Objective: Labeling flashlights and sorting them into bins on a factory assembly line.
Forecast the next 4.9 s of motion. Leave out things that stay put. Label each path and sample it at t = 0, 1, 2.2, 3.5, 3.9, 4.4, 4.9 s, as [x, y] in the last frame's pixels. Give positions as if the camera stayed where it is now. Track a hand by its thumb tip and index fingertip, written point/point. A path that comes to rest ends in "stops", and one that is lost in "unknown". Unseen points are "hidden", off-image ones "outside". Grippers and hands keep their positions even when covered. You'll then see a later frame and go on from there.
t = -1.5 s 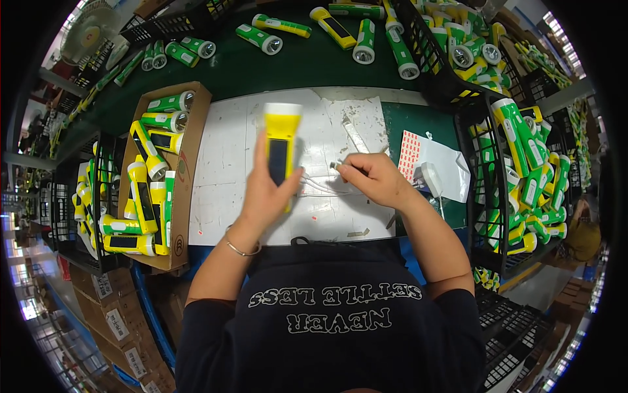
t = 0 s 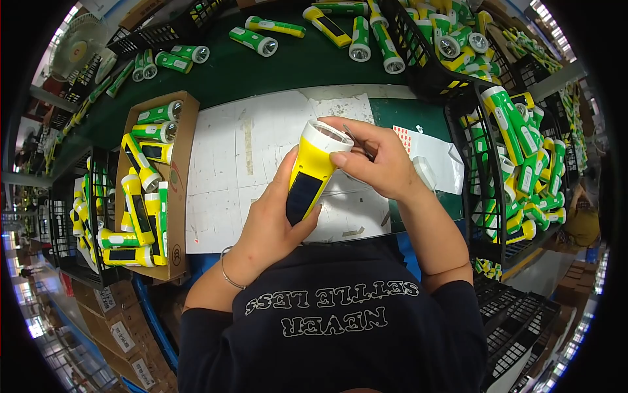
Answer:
green and yellow flashlight: [312, 175] [324, 228] [246, 197] [263, 152] [187, 174] [74, 250] [77, 251]
left hand: [315, 209]/[292, 147] [311, 275]/[345, 223] [240, 185]/[222, 151] [244, 163]/[254, 145] [170, 173]/[194, 163] [64, 256]/[69, 243] [69, 249]/[75, 239]
right hand: [334, 160]/[322, 128] [350, 199]/[333, 175] unknown

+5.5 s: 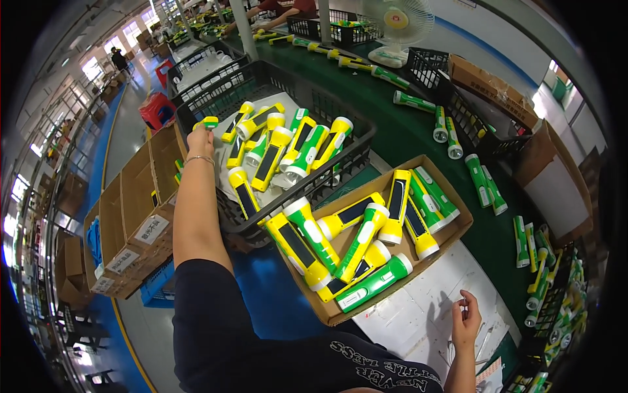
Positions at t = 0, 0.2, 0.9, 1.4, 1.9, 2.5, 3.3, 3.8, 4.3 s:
green and yellow flashlight: [206, 124] [222, 121] stops
green and yellow flashlight: [539, 303] [539, 303] [539, 303] [539, 303] [540, 297] [470, 380] [454, 352] stops
white multi-head charging cable: hidden hidden hidden [442, 351] [442, 351] [443, 354] [445, 359] [448, 359] [452, 364]
left hand: [204, 124]/[204, 124] [231, 138]/[232, 131] [274, 115]/[275, 109] [379, 264]/[391, 242] [437, 371]/[453, 357] [479, 358]/[475, 368] [462, 343]/[462, 335] [465, 337]/[459, 349] [466, 334]/[464, 340]
right hand: [455, 308]/[462, 293] [456, 307]/[462, 292] [459, 312]/[467, 297] [495, 305]/[504, 297] [525, 313]/[534, 310] [487, 380]/[502, 354] [456, 377]/[458, 366] [459, 373]/[458, 362] [463, 375]/[458, 373]

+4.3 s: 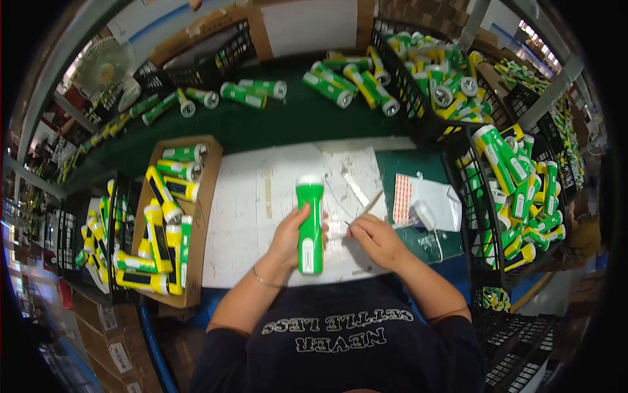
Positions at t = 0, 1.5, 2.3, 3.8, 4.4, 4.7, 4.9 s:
green and yellow flashlight: [310, 225] [308, 226] [291, 230] [304, 212] [304, 210] stops
white multi-head charging cable: [341, 232] hidden [327, 231] [332, 222] stops
left hand: [303, 203]/[317, 207] [308, 239]/[303, 210] [303, 248]/[300, 224] [314, 228]/[298, 196] [316, 227]/[297, 195] [315, 226]/[295, 195] [308, 220]/[289, 192]
right hand: [353, 232]/[350, 235] [334, 230]/[328, 192] [327, 184]/[335, 171] [329, 213]/[331, 216] [328, 208]/[330, 209] [324, 207]/[325, 208] [324, 213]/[327, 214]

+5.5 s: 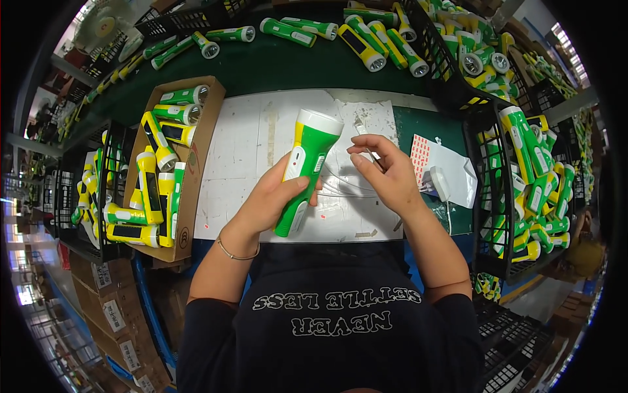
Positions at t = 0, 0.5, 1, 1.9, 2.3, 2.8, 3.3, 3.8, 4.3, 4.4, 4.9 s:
green and yellow flashlight: [306, 172] [314, 185] [314, 192] [216, 203] [181, 215] [94, 279] hidden hidden hidden hidden hidden
green and yellow flashlight: [361, 47] [361, 47] [361, 47] [361, 47] [361, 47] [361, 47] [361, 47] [364, 49] [308, 204] [319, 195] [319, 188]
left hand: [305, 180]/[317, 161] [309, 197]/[327, 176] [308, 207]/[325, 183] [214, 216]/[227, 189] [186, 234]/[186, 198] [94, 282]/[93, 271] [96, 302]/[96, 299] [83, 226]/[72, 217] [292, 165]/[327, 186] [308, 165]/[334, 173] [315, 162]/[332, 166]
right hand: [355, 161]/[355, 144] [361, 158]/[353, 141] [361, 162]/[352, 144] [295, 166]/[288, 151] [271, 171]/[266, 159] [285, 152]/[281, 142] [272, 145]/[273, 137] [373, 78]/[390, 59] [355, 185]/[339, 148] [363, 174]/[363, 146] [357, 196]/[358, 180]

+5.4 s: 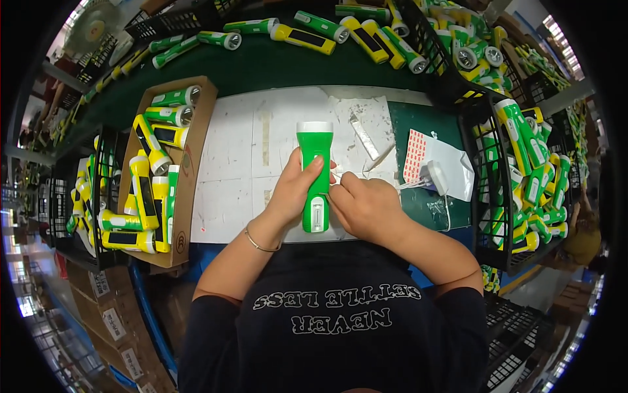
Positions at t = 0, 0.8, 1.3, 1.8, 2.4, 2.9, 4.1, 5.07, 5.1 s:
green and yellow flashlight: [315, 177] [307, 179] [282, 188] [292, 172] [296, 186] [283, 176] [302, 166] [335, 191] [336, 189]
white multi-head charging cable: [339, 179] [334, 184] [341, 195] [341, 195] [334, 192] [330, 190] [331, 182] hidden hidden
left hand: [315, 156]/[323, 154] [316, 166]/[316, 156] [319, 185]/[304, 161] [313, 188]/[304, 158] [275, 209]/[279, 180] [298, 206]/[291, 176] [308, 190]/[293, 155] [326, 215]/[323, 187] [326, 213]/[323, 184]
right hand: [335, 203]/[340, 200] [322, 198]/[345, 198] [493, 391]/outside [501, 363]/[504, 376] [354, 191]/[351, 143] [322, 172]/[328, 151] [330, 174]/[335, 178] [342, 154]/[345, 160] [342, 151]/[344, 158]

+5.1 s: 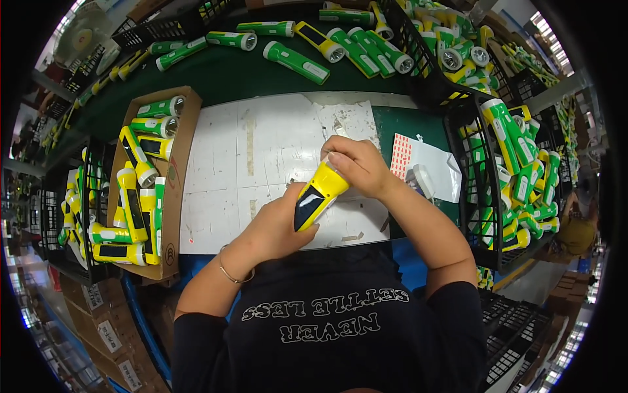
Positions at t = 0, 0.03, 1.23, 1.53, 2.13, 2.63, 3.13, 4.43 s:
green and yellow flashlight: [318, 195] [318, 192] [319, 173] [518, 126] hidden hidden hidden hidden
green and yellow flashlight: [296, 62] [296, 62] [296, 62] [296, 62] [296, 62] [310, 84] [301, 154] [302, 171]
white multi-head charging cable: hidden hidden [370, 195] [370, 195] [370, 195] [370, 195] [343, 191] [345, 186]
left hand: [311, 218]/[307, 190] [311, 216]/[307, 187] [307, 153]/[328, 160] [275, 144]/[305, 133] [302, 153]/[319, 146] [271, 130]/[282, 128] [288, 129]/[310, 139] [296, 150]/[305, 150]
right hand: [325, 156]/[328, 162] [325, 153]/[328, 160] [319, 218]/[326, 220] [498, 168]/[495, 177] [455, 98]/[466, 94] [320, 111]/[339, 104] [336, 197]/[347, 186] [304, 217]/[318, 207]

